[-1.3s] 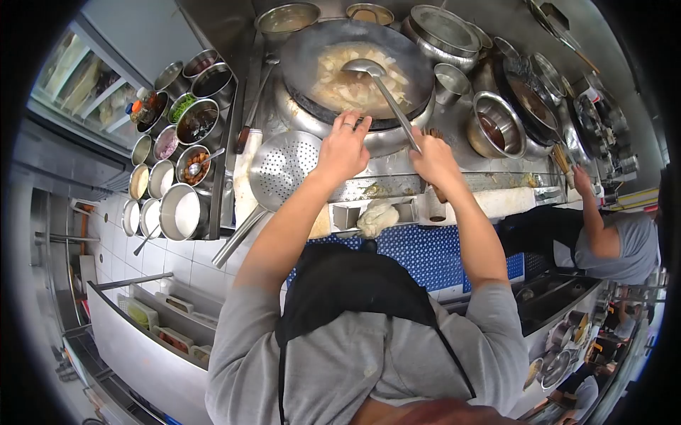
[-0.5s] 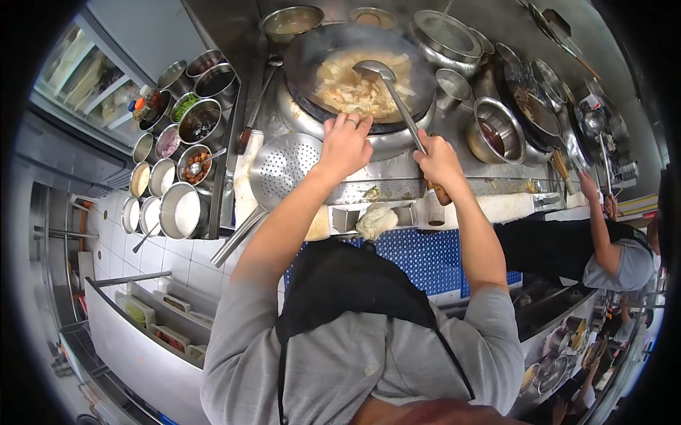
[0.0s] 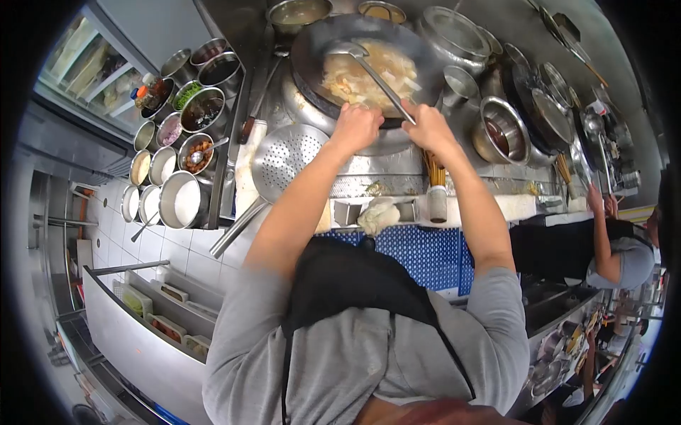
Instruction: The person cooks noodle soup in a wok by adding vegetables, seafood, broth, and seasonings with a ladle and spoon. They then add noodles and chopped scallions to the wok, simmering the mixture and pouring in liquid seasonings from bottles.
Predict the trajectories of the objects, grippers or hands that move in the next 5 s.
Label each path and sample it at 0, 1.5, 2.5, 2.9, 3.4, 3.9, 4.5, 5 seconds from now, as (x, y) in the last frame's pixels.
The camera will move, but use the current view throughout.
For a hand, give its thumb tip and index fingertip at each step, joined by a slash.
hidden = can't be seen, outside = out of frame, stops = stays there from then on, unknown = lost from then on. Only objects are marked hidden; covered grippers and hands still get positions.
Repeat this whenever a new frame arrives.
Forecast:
long steel ladle with wooden handle: (385, 87) (402, 126) (441, 129) (417, 109) (402, 108) (387, 96) (396, 107) (419, 116)
left hand: (380, 120)/(375, 120) (368, 170)/(374, 151) (366, 146)/(370, 113) (366, 148)/(370, 113) (365, 150)/(370, 113) (364, 150)/(370, 113) (366, 146)/(371, 112) (386, 120)/(377, 121)
right hand: (407, 123)/(407, 100) (431, 173)/(426, 150) (478, 182)/(470, 150) (427, 147)/(433, 126) (416, 153)/(420, 129) (407, 142)/(409, 117) (409, 146)/(412, 126) (425, 152)/(432, 133)

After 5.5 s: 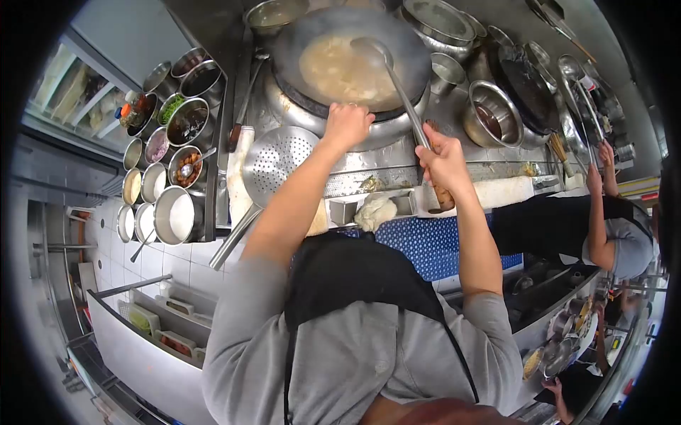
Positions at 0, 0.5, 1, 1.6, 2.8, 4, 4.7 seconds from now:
long steel ladle with wooden handle: (410, 109) (378, 100) (397, 98) (413, 105) (386, 98) (440, 111) (424, 123)
left hand: (373, 117)/(363, 120) (376, 116)/(367, 117) (376, 117)/(366, 119) (375, 117)/(365, 121) (377, 116)/(367, 118) (382, 116)/(372, 117) (372, 131)/(373, 109)
right hand: (420, 151)/(424, 130) (395, 137)/(396, 118) (402, 131)/(405, 111) (420, 146)/(426, 126) (393, 128)/(398, 107) (454, 157)/(453, 135) (432, 171)/(438, 150)

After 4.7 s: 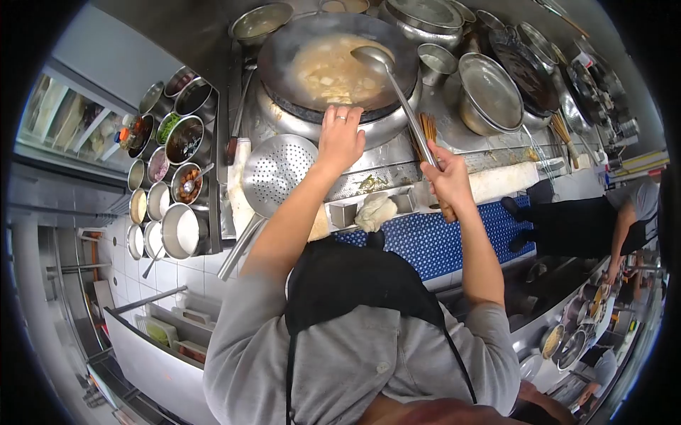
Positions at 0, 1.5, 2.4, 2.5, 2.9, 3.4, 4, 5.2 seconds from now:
long steel ladle with wooden handle: (412, 119) (486, 253) (486, 253) (486, 253) (447, 198) (440, 156) (379, 88) (366, 103)
steel noodle bowl: hidden (555, 344) (521, 275) (500, 265) (380, 206) (286, 76) (327, 4) (225, 136)
left hand: (361, 133)/(360, 110) (424, 285)/(413, 282) (465, 275)/(467, 266) (458, 266)/(456, 256) (343, 208)/(350, 205) (273, 85)/(278, 90) (314, 25)/(310, 22) (219, 164)/(221, 159)
right hand: (426, 167)/(431, 145) (529, 340)/(525, 338) (508, 295)/(505, 289) (489, 281)/(484, 276) (437, 243)/(449, 230) (427, 224)/(434, 207) (393, 97)/(388, 104) (378, 140)/(382, 124)

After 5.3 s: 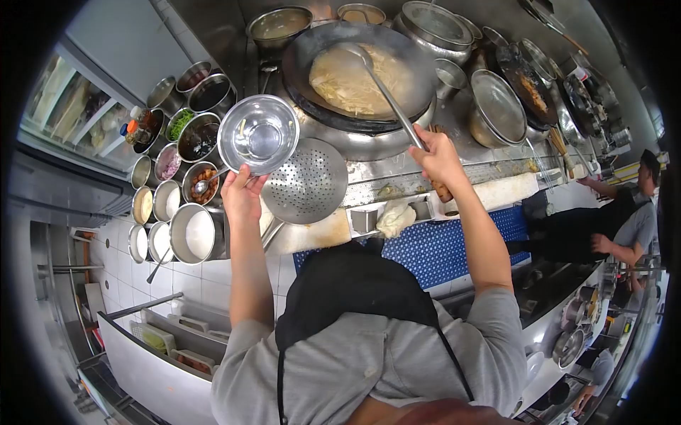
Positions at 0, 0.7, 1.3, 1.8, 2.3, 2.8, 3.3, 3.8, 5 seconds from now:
long steel ladle with wooden handle: (398, 110) (418, 121) (470, 174) (463, 200) (463, 200) (463, 200) (478, 182) (416, 106) (426, 105)
steel noodle bowl: (259, 135) (270, 133) (327, 135) (492, 246) (560, 319) (559, 334) stops
left hand: (244, 165)/(246, 160) (255, 163)/(257, 159) (294, 158)/(298, 153) (439, 219)/(440, 215) (472, 299)/(467, 300) (371, 287)/(362, 284) (397, 213)/(399, 205) (400, 125)/(387, 126) (399, 123)/(385, 126)
right hand: (413, 150)/(416, 129) (439, 166)/(442, 142) (463, 217)/(476, 200) (497, 258)/(477, 260) (545, 324)/(542, 323) (510, 275)/(506, 269) (460, 236)/(463, 236) (447, 147)/(444, 131) (449, 152)/(448, 138)

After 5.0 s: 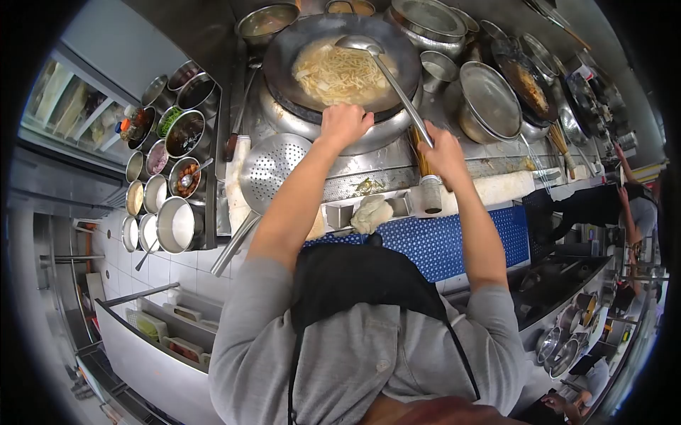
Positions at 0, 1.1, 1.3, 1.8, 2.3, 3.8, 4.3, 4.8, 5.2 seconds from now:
long steel ladle with wooden handle: (402, 97) (445, 182) stops
handful of chopped scallions: hidden hidden hidden hidden (193, 111) (312, 24) (338, 11) (364, 19) (350, 72)
left hand: (371, 116)/(358, 119) (358, 143)/(346, 118) (293, 158)/(289, 155) (155, 131)/(155, 129) (177, 121)/(176, 118) (322, 2)/(325, 0) outside (373, 11)/(378, 8) (381, 18)/(384, 21)
right hand: (423, 145)/(423, 130) (436, 222)/(446, 210) (443, 224)/(447, 215) (415, 294)/(418, 294) (388, 298)/(390, 300) (416, 285)/(419, 282) (434, 275)/(434, 274) (419, 286)/(418, 289) (419, 284)/(419, 283)

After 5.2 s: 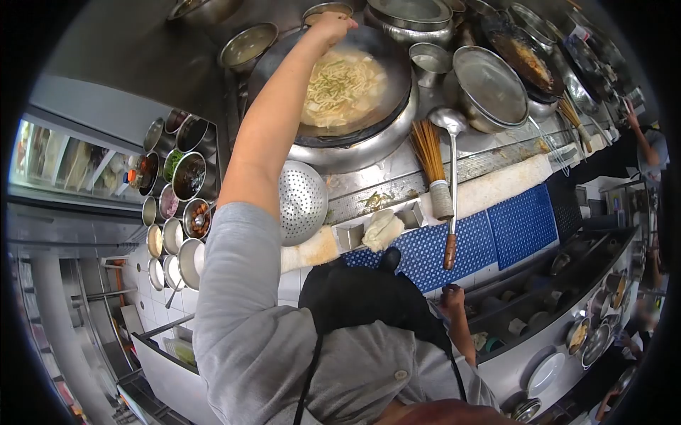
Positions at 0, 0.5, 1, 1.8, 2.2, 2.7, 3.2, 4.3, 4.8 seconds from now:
handful of chopped scallions: hidden hidden hidden (190, 154) (182, 150) (189, 121) (323, 61) (336, 85) (336, 85)
left hand: (353, 23)/(357, 26) (342, 29)/(341, 32) (192, 116)/(191, 113) (172, 165)/(171, 161) (165, 161)/(163, 159) (161, 131)/(164, 122) (321, 55)/(327, 49) (161, 152)/(159, 149) (182, 165)/(180, 156)
right hand: (443, 288)/(444, 286) (443, 289)/(445, 285) (434, 268)/(434, 268) (429, 294)/(432, 292) (405, 282)/(408, 277) (416, 276)/(420, 271) (449, 287)/(450, 289) (438, 281)/(438, 286) (431, 283)/(432, 289)

